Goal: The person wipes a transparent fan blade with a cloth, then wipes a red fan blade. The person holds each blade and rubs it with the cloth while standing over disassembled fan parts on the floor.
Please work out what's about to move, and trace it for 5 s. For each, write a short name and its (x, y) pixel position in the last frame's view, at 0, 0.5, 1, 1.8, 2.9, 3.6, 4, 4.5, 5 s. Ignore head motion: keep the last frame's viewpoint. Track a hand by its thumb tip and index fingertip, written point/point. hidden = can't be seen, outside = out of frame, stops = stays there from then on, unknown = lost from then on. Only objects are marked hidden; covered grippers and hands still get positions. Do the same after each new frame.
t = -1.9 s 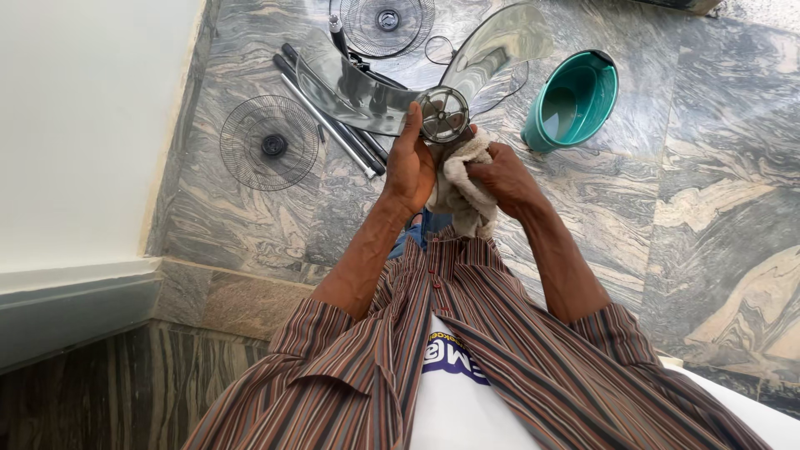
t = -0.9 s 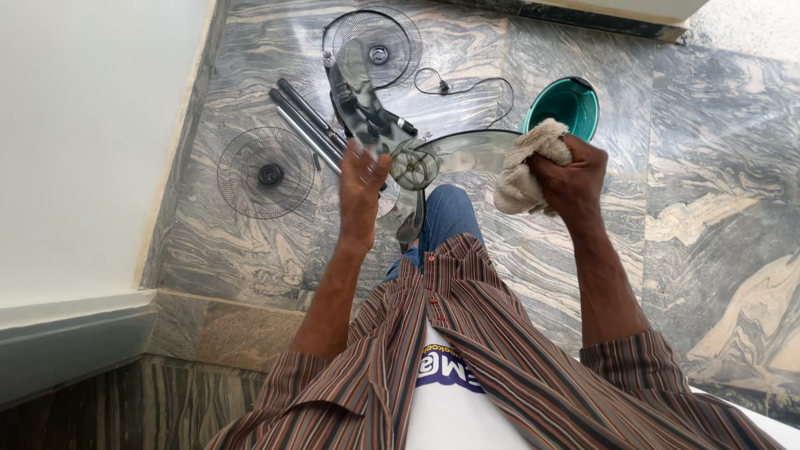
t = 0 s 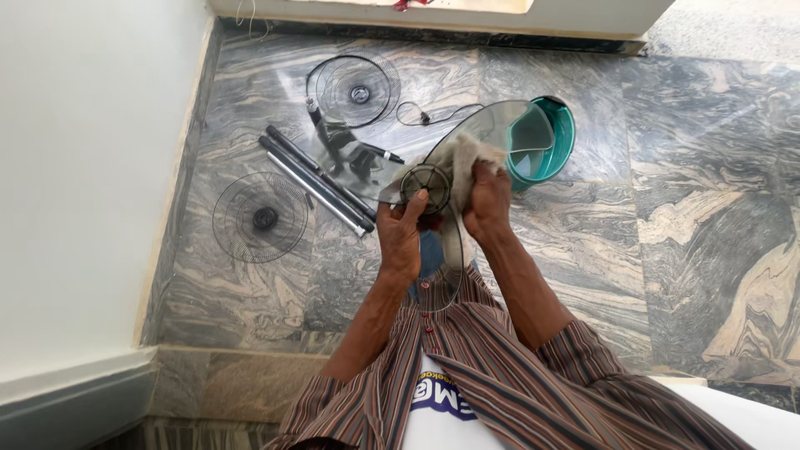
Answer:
transparent three-blade fan propeller: (425, 189) (405, 182) (433, 192) (395, 186) (382, 176) (419, 200) (445, 200) (418, 195) (436, 149)
beige cleaning cloth: (468, 162) (574, 145) (466, 165) (456, 170) (504, 165) (427, 170) (475, 145) (594, 127) (440, 195)
left hand: (419, 198)/(412, 182) (399, 192)/(391, 179) (427, 196)/(421, 180) (424, 194)/(415, 170) (378, 180)/(375, 175) (421, 195)/(422, 183) (444, 204)/(436, 186) (416, 201)/(407, 188) (432, 163)/(427, 149)
right hand: (478, 157)/(470, 154) (593, 124)/(578, 117) (492, 155)/(482, 144) (461, 188)/(451, 159) (541, 142)/(539, 131) (443, 170)/(429, 167) (500, 135)/(481, 126) (644, 135)/(627, 115) (454, 200)/(454, 177)

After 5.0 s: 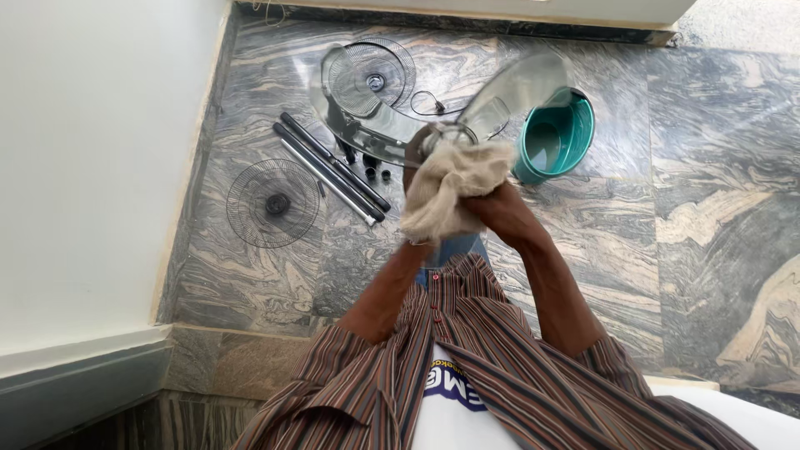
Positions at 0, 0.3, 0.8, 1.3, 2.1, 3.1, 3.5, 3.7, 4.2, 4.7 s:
transparent three-blade fan propeller: (450, 138) (471, 142) (418, 195) (408, 187) (435, 191) (435, 187) (437, 176) (441, 182) (429, 202) (377, 201)
beige cleaning cloth: (452, 185) (486, 180) (453, 204) (509, 166) (589, 150) (473, 169) (451, 240) (448, 243) (467, 239) (484, 214)
left hand: (445, 152)/(441, 137) (446, 179)/(438, 160) (411, 154)/(426, 170) (366, 155)/(391, 159) (407, 183)/(409, 173) (411, 184)/(409, 166) (404, 172)/(403, 158) (413, 175)/(417, 161) (417, 192)/(400, 175) (369, 182)/(383, 187)
right hand: (467, 190)/(468, 167) (481, 179)/(485, 163) (471, 215)/(469, 202) (520, 167)/(506, 150) (568, 124)/(574, 120) (490, 174)/(494, 163) (459, 211)/(461, 185) (455, 218)/(457, 212) (452, 220)/(462, 214) (481, 197)/(478, 190)

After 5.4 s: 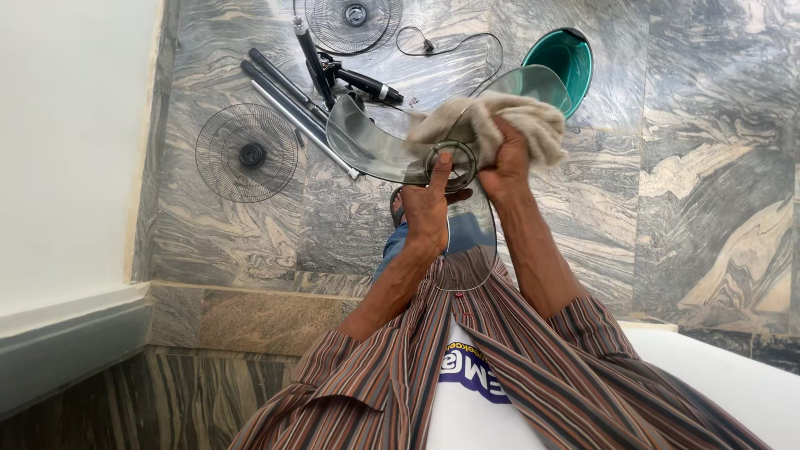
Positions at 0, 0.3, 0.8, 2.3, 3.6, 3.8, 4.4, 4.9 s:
transparent three-blade fan propeller: (450, 165) (485, 171) (430, 149) (401, 164) (409, 159) (423, 168) (403, 171) (405, 152)
beige cleaning cloth: (492, 125) (562, 117) (702, 171) (477, 207) (424, 168) (449, 214) (416, 171) (376, 189)
left hand: (444, 158)/(448, 157) (481, 166)/(484, 170) (437, 160)/(430, 146) (365, 146)/(398, 136) (365, 145)/(430, 128) (388, 152)/(431, 135) (379, 139)/(425, 138) (363, 133)/(413, 131)
right hand: (495, 107)/(485, 100) (575, 97)/(563, 90) (660, 166)/(687, 152) (465, 210)/(468, 184) (445, 199)/(428, 159) (445, 192)/(441, 164) (432, 223)/(413, 195) (410, 221)/(385, 183)

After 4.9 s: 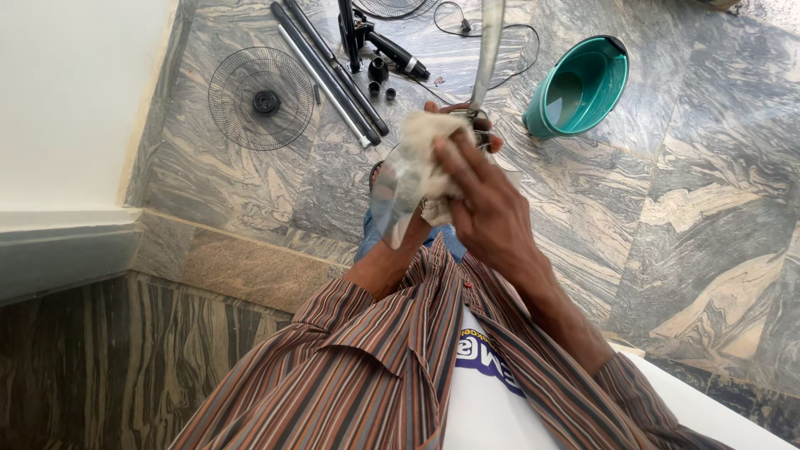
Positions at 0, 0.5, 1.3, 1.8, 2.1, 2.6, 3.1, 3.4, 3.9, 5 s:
transparent three-blade fan propeller: (460, 127) (442, 120) (442, 123) (479, 144) (479, 154) (476, 153) (395, 80) (437, 107) (484, 176) (493, 171)
beige cleaning cloth: (431, 156) (458, 233) (563, 160) (550, 194) (508, 190) (515, 238) (559, 262) (590, 208) (547, 128) (534, 165)
left hand: (423, 96)/(474, 108) (398, 97)/(454, 103) (399, 98)/(455, 103) (448, 99)/(492, 118) (467, 102)/(507, 128) (465, 105)/(506, 138) (365, 56)/(416, 49) (399, 76)/(441, 70) (499, 166)/(510, 136) (513, 174)/(516, 132)
right hand: (456, 198)/(443, 153) (484, 243)/(457, 225) (540, 190)/(553, 165) (543, 203)/(554, 172) (495, 216)/(520, 173) (495, 236)/(496, 227) (564, 245)/(559, 234) (618, 204)/(594, 184) (539, 136)/(565, 106) (528, 158)/(556, 132)

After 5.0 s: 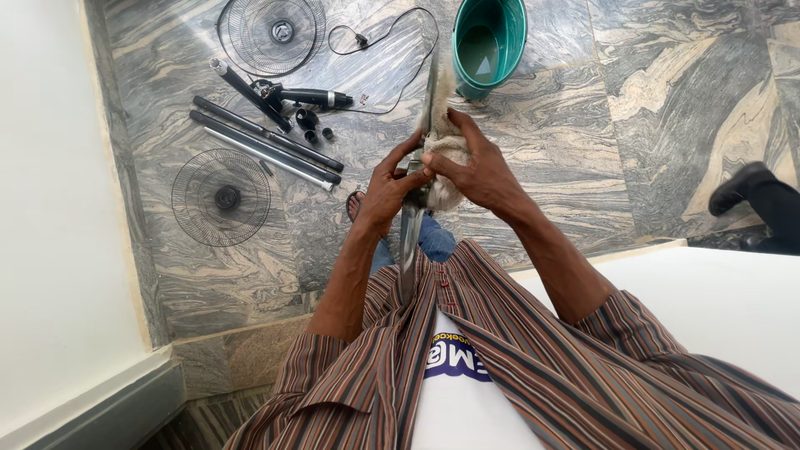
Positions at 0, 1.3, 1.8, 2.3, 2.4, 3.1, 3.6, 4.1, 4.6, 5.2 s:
transparent three-blade fan propeller: (416, 179) (407, 183) (406, 190) (403, 198) (402, 193) (390, 178) (386, 193) (379, 184) (315, 155) (401, 165)
beige cleaning cloth: (445, 156) (531, 116) (410, 118) (405, 135) (404, 114) (462, 117) (434, 203) (473, 189) (466, 141) (447, 121)
left hand: (431, 174)/(420, 134) (407, 169)/(404, 168) (423, 188)/(413, 158) (412, 193)/(404, 176) (415, 193)/(406, 173) (396, 169)/(385, 143) (400, 192)/(393, 157) (383, 177)/(373, 149) (307, 147)/(293, 138) (397, 161)/(371, 144)
right hand: (432, 156)/(450, 116) (550, 91)/(572, 79) (406, 161)/(403, 129) (407, 183)/(380, 165) (401, 157)/(387, 138) (461, 158)/(472, 94) (413, 214)/(416, 179) (453, 185)/(460, 154) (501, 125)/(483, 112) (438, 127)/(434, 117)

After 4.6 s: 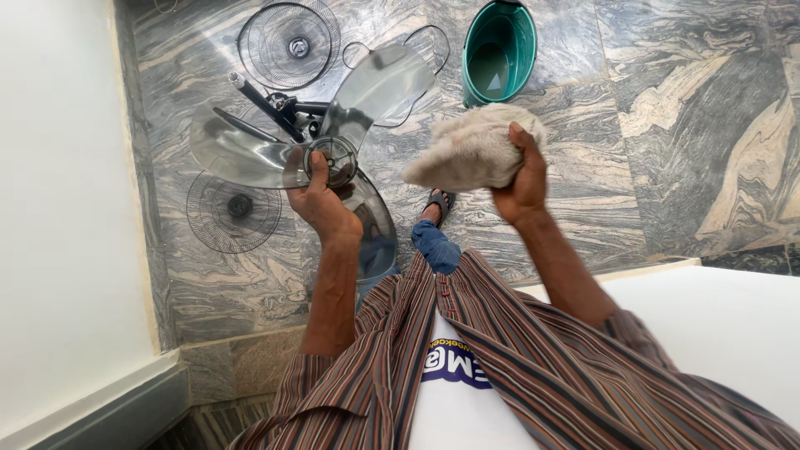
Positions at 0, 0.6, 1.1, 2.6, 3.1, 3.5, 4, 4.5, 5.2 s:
transparent three-blade fan propeller: (330, 162) (413, 172) (450, 173) (411, 182) (393, 180) (387, 172) (348, 178) (332, 198) (299, 233)
beige cleaning cloth: (476, 149) (458, 129) (545, 103) (549, 102) (412, 156) (427, 176) (410, 210) (342, 170) (457, 208)
left hand: (322, 155)/(309, 146) (409, 167)/(384, 152) (445, 176)/(417, 154) (403, 178)/(395, 151) (387, 170)/(383, 150) (402, 187)/(370, 163) (319, 191)/(324, 165) (324, 194)/(326, 172) (308, 236)/(292, 227)
right hand: (510, 133)/(493, 121) (448, 135)/(445, 125) (551, 90)/(549, 79) (534, 121)/(553, 93) (411, 196)/(413, 143) (415, 171)/(424, 149) (423, 183)/(404, 167) (369, 227)/(349, 205) (463, 163)/(449, 170)

